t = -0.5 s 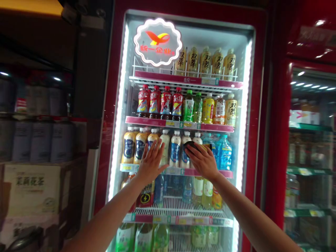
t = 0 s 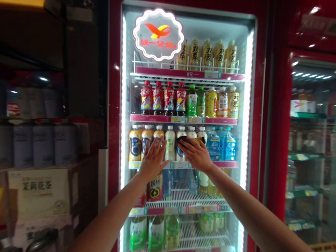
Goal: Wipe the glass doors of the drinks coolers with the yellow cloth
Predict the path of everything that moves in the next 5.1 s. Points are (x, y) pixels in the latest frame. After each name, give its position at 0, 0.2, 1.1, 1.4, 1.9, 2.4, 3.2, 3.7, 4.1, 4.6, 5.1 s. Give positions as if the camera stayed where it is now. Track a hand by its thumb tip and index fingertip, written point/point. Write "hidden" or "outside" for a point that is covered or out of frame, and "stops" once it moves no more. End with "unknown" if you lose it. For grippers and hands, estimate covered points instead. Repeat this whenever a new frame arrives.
yellow and black cloth: (186, 142) (195, 127) (174, 142) (175, 116) (181, 108) (155, 130) (125, 147) (120, 142) (120, 125) (130, 162) (109, 159)
left hand: (168, 159)/(166, 140) (159, 159)/(156, 140) (154, 161)/(153, 143) (153, 162)/(151, 144) (140, 166)/(143, 147) (125, 165)/(127, 144) (112, 174)/(106, 154) (113, 177)/(107, 160) (113, 177)/(108, 159) (110, 190)/(105, 169) (101, 176)/(92, 156)
right hand: (185, 150)/(178, 143) (190, 139)/(186, 129) (172, 151)/(162, 145) (170, 131)/(165, 119) (175, 123)/(171, 111) (153, 144)/(145, 135) (121, 158)/(113, 153) (116, 151)/(109, 150) (116, 137)/(108, 134) (130, 173)/(120, 165) (103, 169)/(98, 164)

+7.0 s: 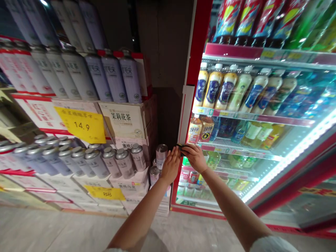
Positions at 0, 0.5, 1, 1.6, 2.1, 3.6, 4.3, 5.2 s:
yellow and black cloth: (183, 148) (189, 107) (189, 109) (184, 147) (182, 155) (195, 91) (190, 122) (183, 155)
left hand: (176, 161)/(180, 150) (181, 120)/(185, 106) (179, 122)/(186, 109) (176, 160)/(181, 149) (176, 168)/(180, 158) (184, 102)/(192, 85) (180, 131)/(187, 120) (177, 167)/(183, 156)
right hand: (185, 153)/(179, 152) (192, 112)/(184, 107) (190, 118)/(185, 110) (186, 152)/(180, 150) (184, 160)/(180, 157) (196, 93)/(189, 87) (191, 124)/(186, 122) (185, 157)/(182, 157)

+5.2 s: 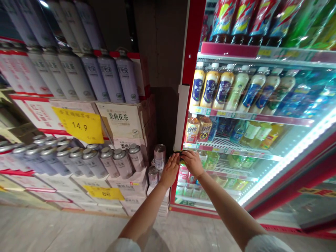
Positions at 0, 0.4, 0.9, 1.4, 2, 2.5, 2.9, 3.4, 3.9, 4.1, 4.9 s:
yellow and black cloth: (180, 155) (190, 150) (200, 108) (194, 107) (191, 127) (187, 139) (204, 123) (204, 111) (212, 119) (209, 136) (252, 126)
left hand: (174, 167)/(180, 156) (185, 164)/(186, 149) (189, 136)/(196, 122) (179, 138)/(182, 123) (172, 140)/(181, 128) (174, 145)/(183, 132) (177, 144)/(185, 131) (182, 138)/(188, 124) (184, 138)/(190, 125) (189, 139)/(198, 126) (213, 140)/(222, 126)
right hand: (182, 157)/(179, 157) (191, 151)/(189, 145) (199, 116)/(194, 112) (191, 120)/(186, 112) (187, 136)/(180, 131) (184, 146)/(179, 143) (200, 135)/(196, 126) (199, 124)/(198, 113) (207, 129)/(207, 119) (207, 141)/(207, 132) (246, 134)/(251, 124)

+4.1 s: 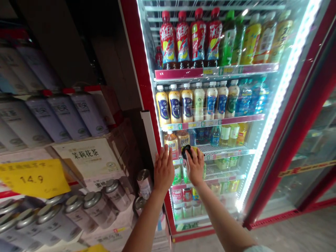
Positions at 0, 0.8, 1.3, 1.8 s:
yellow and black cloth: (189, 152) (223, 133) (237, 127) (252, 128)
left hand: (169, 162)/(172, 148) (194, 154)/(197, 140) (211, 151)/(217, 137) (223, 149)/(232, 135)
right hand: (188, 157)/(186, 148) (221, 141)/(221, 131) (235, 134)/(235, 125) (251, 135)/(250, 126)

